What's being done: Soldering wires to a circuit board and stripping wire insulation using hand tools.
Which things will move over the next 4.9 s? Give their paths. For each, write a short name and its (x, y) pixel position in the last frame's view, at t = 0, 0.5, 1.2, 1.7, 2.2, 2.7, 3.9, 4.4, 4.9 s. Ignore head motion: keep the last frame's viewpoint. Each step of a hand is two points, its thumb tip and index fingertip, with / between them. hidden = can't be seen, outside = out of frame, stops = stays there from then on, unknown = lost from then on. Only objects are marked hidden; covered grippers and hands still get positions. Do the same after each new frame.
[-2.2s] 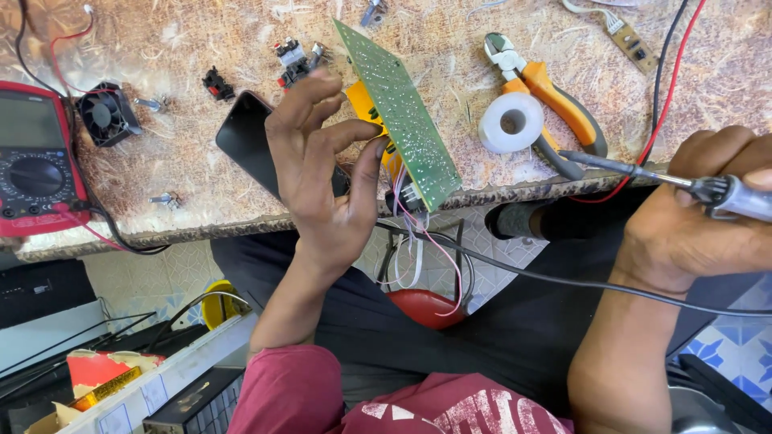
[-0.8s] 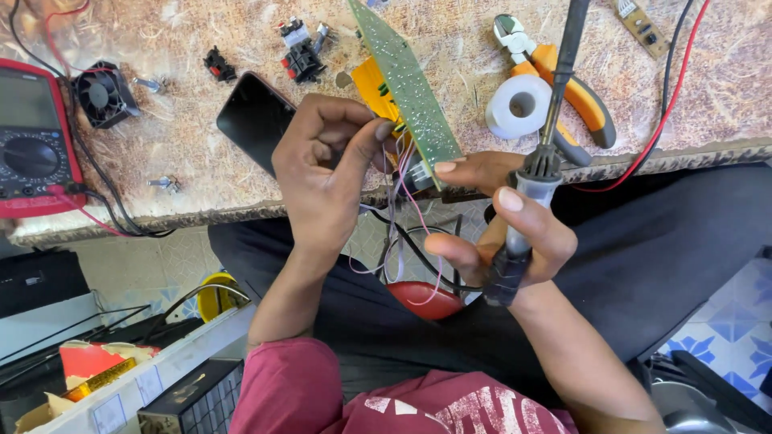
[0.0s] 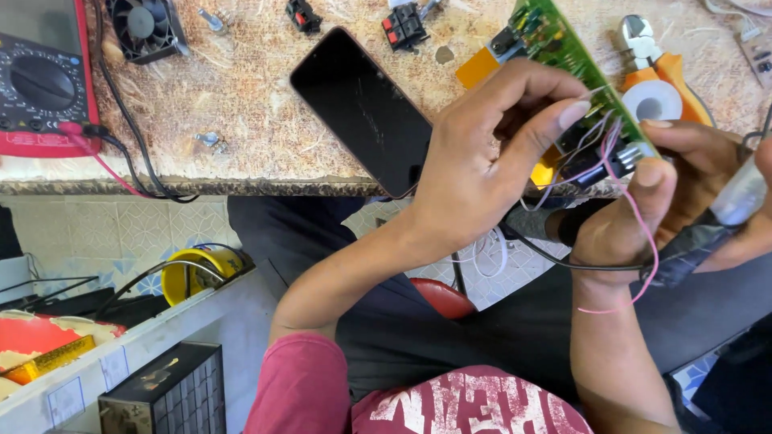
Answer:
green circuit board: (567, 78) (567, 81) (569, 78) (569, 78) (569, 81) (569, 78) (578, 99) (611, 95) (621, 95)
soldering iron: (742, 193) (681, 246) (670, 252) (670, 253) (670, 255) (668, 256) (742, 208) outside (705, 296)
white ribbon wire: (492, 251) (472, 258) (469, 259) (469, 259) (468, 261) (474, 262) (480, 267) (591, 249) (591, 250)
left hand: (573, 113)/(581, 101) (558, 115)/(551, 121) (558, 101)/(552, 114) (560, 101)/(551, 112) (559, 102)/(552, 113) (576, 102)/(571, 102) (574, 103)/(573, 112) (583, 98)/(585, 107) (608, 110)/(576, 111)
right hand: (660, 166)/(751, 157) (662, 168)/(659, 132) (661, 172)/(658, 134) (659, 172)/(656, 137) (661, 173)/(659, 135) (659, 174)/(655, 136) (623, 251)/(716, 218) outside (750, 326)/(740, 321)

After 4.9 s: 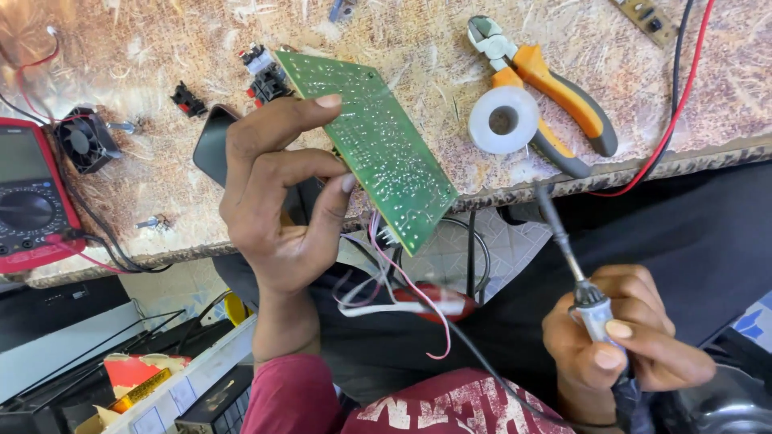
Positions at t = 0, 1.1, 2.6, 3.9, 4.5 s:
soldering iron: (591, 304) (591, 270) (547, 180) (527, 188) (523, 182)
white ribbon wire: (376, 301) (364, 290) (364, 306) (354, 305) (353, 310)
right hand: (625, 339)/(637, 327) (621, 298)/(626, 294) (643, 162)/(569, 175) (618, 174)/(560, 183) (600, 162)/(552, 176)

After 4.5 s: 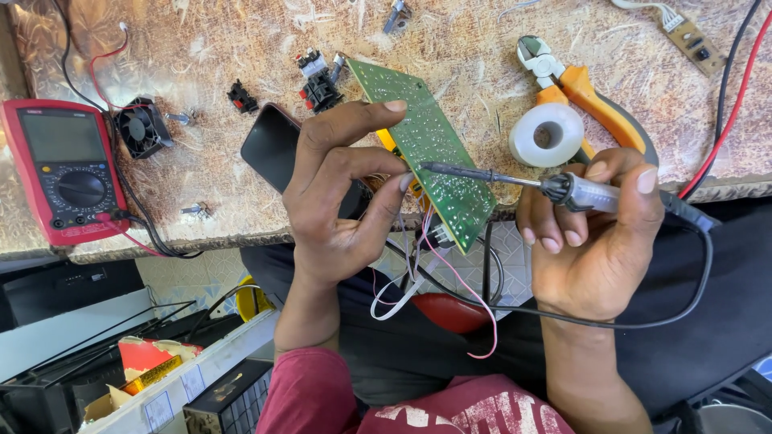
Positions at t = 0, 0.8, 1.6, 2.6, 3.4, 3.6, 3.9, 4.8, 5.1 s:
soldering iron: (567, 190) (589, 229) (613, 73) (582, 87) (574, 84) (577, 84) (576, 85) (573, 84) (579, 82)
white ribbon wire: (398, 299) (394, 298) (423, 289) (434, 280) stops
right hand: (648, 175)/(596, 187) (675, 275)/(646, 235) outside/(653, 42) (728, 28)/(619, 56) (706, 23)/(614, 55) (711, 23)/(617, 59) (706, 22)/(613, 57) (708, 15)/(611, 59) (714, 14)/(616, 60)

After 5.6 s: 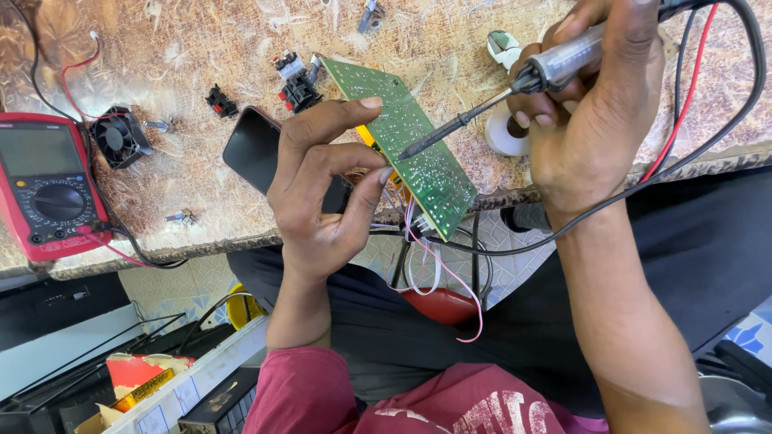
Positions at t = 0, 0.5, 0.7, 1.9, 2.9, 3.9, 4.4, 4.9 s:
green circuit board: (402, 142) (402, 143) (402, 143) (404, 145) (386, 183) stops
soldering iron: (537, 74) (542, 71) (546, 69) (549, 70) hidden outside outside outside
white ribbon wire: (423, 268) (423, 271) (423, 271) (424, 272) (372, 305) outside stops
left hand: (381, 163)/(380, 162) (382, 164)/(380, 163) (382, 163)/(379, 162) (379, 165)/(381, 161) (370, 243)/(375, 256) outside outside outside
right hand: (643, 6)/(569, 49) (658, 4)/(576, 48) (659, 7)/(579, 47) (670, 9)/(582, 46) unknown

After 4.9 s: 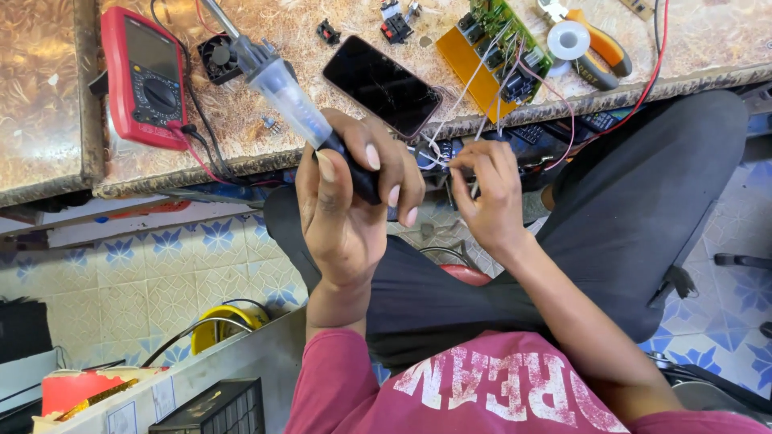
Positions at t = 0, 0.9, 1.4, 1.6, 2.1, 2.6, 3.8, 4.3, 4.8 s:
soldering iron: (263, 70) (289, 66) (347, 145) (372, 169) (426, 136) (410, 135) (423, 138) (410, 134) (391, 139)
white ribbon wire: (434, 152) (434, 152) (454, 135) (472, 148) (518, 142) (501, 144) (496, 142) (483, 129) (464, 148)
left hand: (333, 157)/(373, 165) (358, 154)/(391, 161) (422, 169)/(420, 198) (428, 167)/(432, 194) (458, 144)/(461, 141) (459, 145)/(468, 128) (464, 153)/(472, 138) (459, 140)/(462, 133) (437, 145)/(452, 142)
right hand: (456, 166)/(455, 163) (480, 169)/(478, 166) (448, 126)/(442, 132) (461, 127)/(450, 137) (503, 101)/(489, 112) (492, 108)/(476, 115) (509, 98)/(494, 101) (502, 101)/(485, 101) (689, 29)/(684, 25)

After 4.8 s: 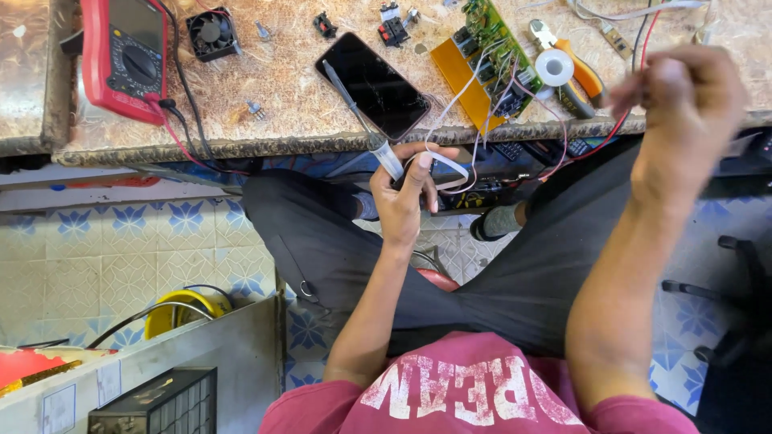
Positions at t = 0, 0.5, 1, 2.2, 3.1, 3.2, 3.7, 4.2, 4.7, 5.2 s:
soldering iron: (379, 145) (385, 160) (387, 164) (425, 182) (428, 183) (427, 182) (389, 172) (336, 184) (323, 187) (346, 183)
orange-handled cutting pliers: (569, 63) (586, 61) (599, 170) (489, 197) (488, 200) (488, 198) (506, 203) (534, 193) (568, 218) (606, 226)
white ribbon wire: (449, 165) (431, 177) (418, 154) (438, 149) (454, 156) (456, 154) (461, 161) (471, 165) (488, 200) (511, 197)
left hand: (423, 156)/(437, 154) (430, 164)/(439, 156) (437, 168)/(439, 158) (454, 178)/(453, 158) (459, 182)/(458, 161) (459, 182)/(459, 159) (439, 179)/(443, 160) (398, 183)/(408, 157) (374, 185)/(389, 178) (393, 188)/(410, 186)
right hand: (659, 80)/(656, 75) (587, 77)/(606, 47) (562, 202)/(558, 185) (498, 212)/(492, 180) (485, 216)/(494, 204) (482, 215)/(492, 205) (473, 202)/(475, 183) (496, 184)/(498, 178) (536, 205)/(536, 210) (557, 228)/(567, 218)

